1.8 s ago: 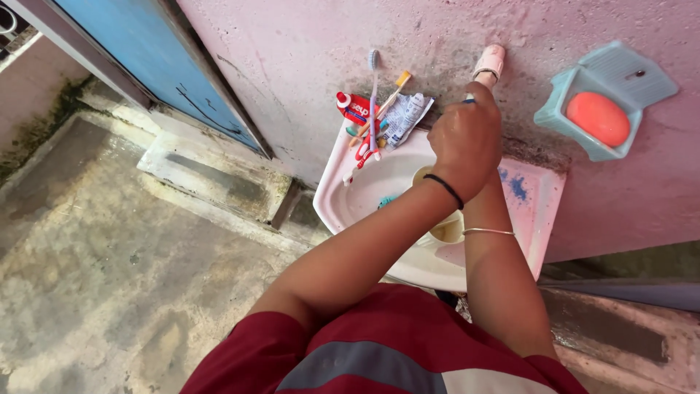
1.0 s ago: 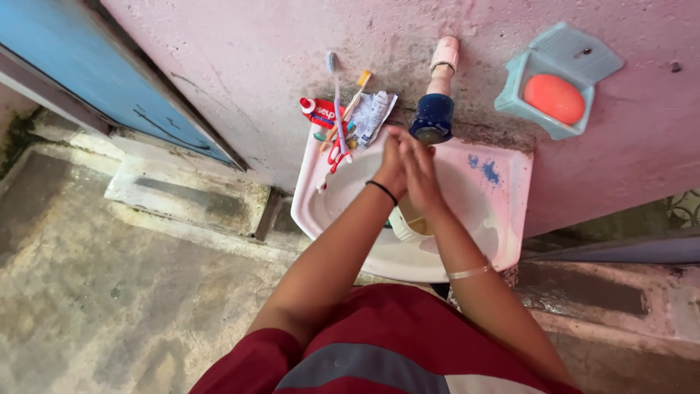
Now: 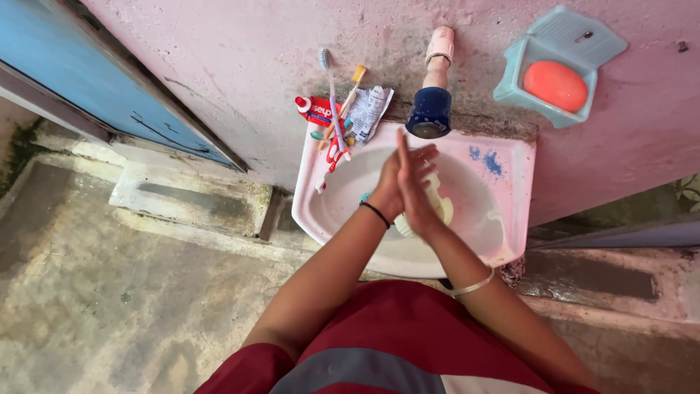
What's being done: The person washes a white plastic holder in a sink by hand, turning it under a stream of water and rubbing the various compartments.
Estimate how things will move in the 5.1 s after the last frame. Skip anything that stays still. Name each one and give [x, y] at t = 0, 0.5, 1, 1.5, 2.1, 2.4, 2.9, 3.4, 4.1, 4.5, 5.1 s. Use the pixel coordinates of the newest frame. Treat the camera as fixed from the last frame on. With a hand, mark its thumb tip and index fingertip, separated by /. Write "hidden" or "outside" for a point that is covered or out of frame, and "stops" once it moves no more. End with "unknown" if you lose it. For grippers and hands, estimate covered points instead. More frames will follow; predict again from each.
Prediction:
white plastic compartment holder: [421, 205] [421, 205] [414, 198] [413, 193] [402, 188] [396, 193] [391, 197] [388, 161] [409, 152] [430, 166] [433, 177]
left hand: [403, 145]/[431, 148] [390, 141]/[410, 139] [397, 177]/[417, 165] [380, 167]/[388, 167] [376, 167]/[389, 167] [377, 170]/[395, 153] [371, 170]/[391, 164] [367, 169]/[402, 168] [371, 155]/[395, 149] [383, 162]/[404, 156] [399, 162]/[412, 158]
right hand: [408, 171]/[408, 141] [402, 191]/[395, 175] [399, 188]/[397, 181] [402, 179]/[399, 172] [398, 176]/[399, 164] [400, 174]/[398, 164] [407, 182]/[400, 175] [418, 162]/[419, 176] [398, 201]/[390, 189] [384, 200]/[383, 196] [398, 216]/[387, 198]

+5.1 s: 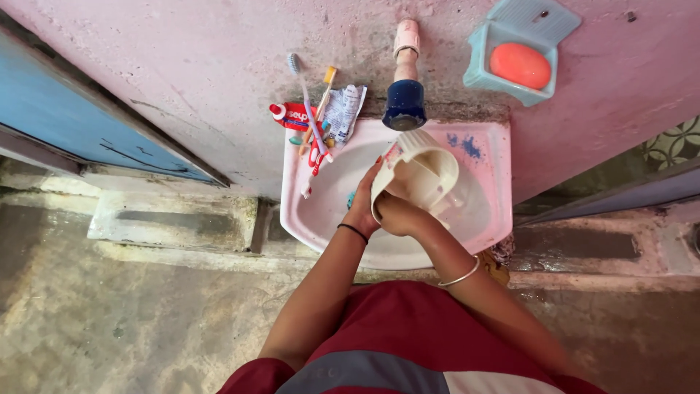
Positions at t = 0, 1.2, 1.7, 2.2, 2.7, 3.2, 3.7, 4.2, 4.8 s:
white plastic compartment holder: [415, 177] [416, 174] [417, 175] [418, 172] [417, 171] [416, 169] [408, 165] [408, 161] [419, 166]
left hand: [379, 162]/[391, 156] [379, 158]/[400, 160] [380, 163]/[398, 167] [379, 162]/[395, 160] [374, 158]/[397, 152] [373, 158]/[395, 153] [367, 155]/[396, 154] [370, 159]/[401, 154] [405, 190]/[405, 167]
right hand: [384, 215]/[372, 198] [393, 229]/[387, 198] [400, 230]/[389, 205] [388, 232]/[380, 208] [397, 231]/[388, 208] [400, 236]/[385, 205] [404, 238]/[378, 206] [410, 227]/[382, 193] [412, 210]/[404, 202]

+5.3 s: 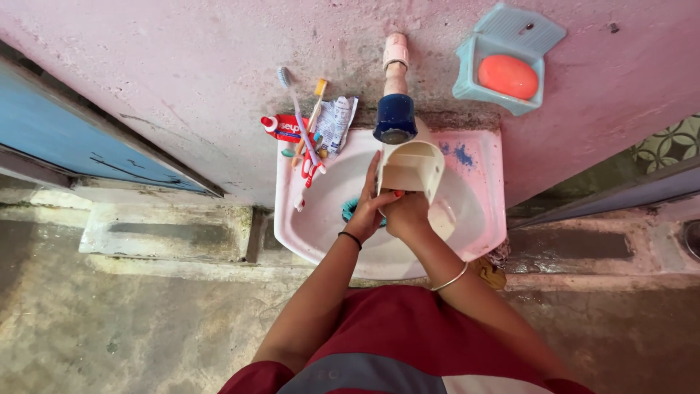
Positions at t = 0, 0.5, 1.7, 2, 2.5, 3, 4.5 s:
white plastic compartment holder: [410, 172] [413, 167] [419, 169] [408, 167] [409, 168] [401, 163] [430, 171]
left hand: [395, 198]/[380, 150] [388, 177]/[383, 146] [392, 181]/[393, 149] [381, 173]/[378, 143] [385, 176]/[381, 147] [376, 170]/[374, 141] [400, 181]/[400, 151]
right hand: [382, 199]/[384, 176] [384, 203]/[388, 191] [395, 212]/[386, 181] [389, 229]/[377, 190] [399, 226]/[384, 198] [397, 228]/[384, 192] [382, 216]/[381, 200]

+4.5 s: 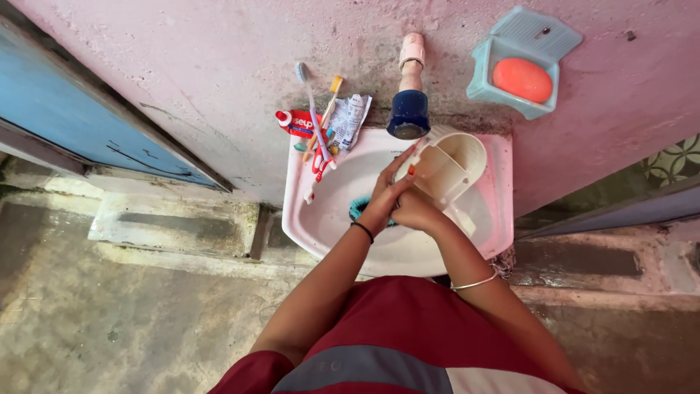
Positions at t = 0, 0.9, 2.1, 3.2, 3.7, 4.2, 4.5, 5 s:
white plastic compartment holder: [443, 171] [430, 176] [420, 189] [421, 212] [405, 209] [418, 214] [419, 214] [394, 203]
left hand: [413, 179]/[415, 149] [399, 184]/[401, 154] [370, 182]/[391, 169] [385, 188]/[410, 193] [362, 179]/[398, 180] [385, 183]/[403, 183] [397, 207]/[394, 180] [373, 192]/[376, 177]
right hand: [393, 214]/[392, 198] [384, 214]/[384, 202] [386, 188]/[390, 173] [414, 193]/[416, 189] [395, 196]/[388, 188] [410, 186]/[409, 187] [410, 199]/[410, 194] [425, 173]/[415, 162]

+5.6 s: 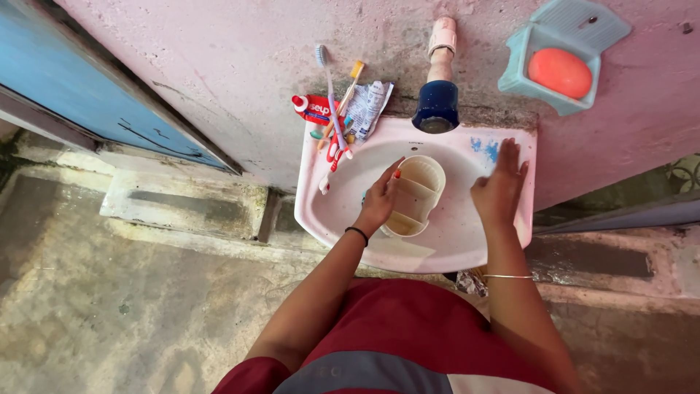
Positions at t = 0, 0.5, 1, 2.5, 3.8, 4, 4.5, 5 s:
white plastic compartment holder: [411, 196] [412, 196] [411, 194] [411, 187] [416, 187] [422, 197] [425, 202] [425, 202]
left hand: [395, 178]/[401, 159] [390, 174]/[398, 161] [389, 176]/[396, 161] [389, 170]/[391, 156] [389, 142]/[380, 124] [466, 108]/[421, 73] [450, 97]/[447, 60] [448, 108]/[456, 89]
right hand: [486, 176]/[506, 142] [405, 194]/[398, 188] [391, 195]/[382, 186] [463, 175]/[474, 144] [419, 171]/[418, 167] [427, 140]/[420, 138] [434, 89]/[414, 90] [411, 110]/[402, 107]

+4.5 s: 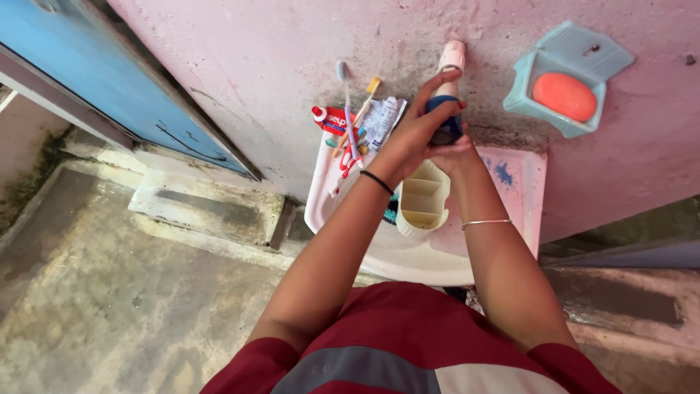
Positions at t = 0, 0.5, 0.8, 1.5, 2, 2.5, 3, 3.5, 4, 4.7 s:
left hand: [454, 108]/[453, 76] [454, 121]/[462, 104] [466, 126]/[447, 77] [398, 201]/[392, 166] [401, 203]/[427, 168] [401, 202]/[435, 179] [409, 200]/[435, 174] stops
right hand: [445, 106]/[426, 106] [422, 124]/[414, 120] [413, 154]/[409, 160] [431, 183]/[425, 179] [410, 213]/[406, 192] [405, 213]/[401, 192] [415, 229]/[411, 209] [421, 234]/[410, 209] [419, 235]/[408, 213] [432, 249]/[407, 223]

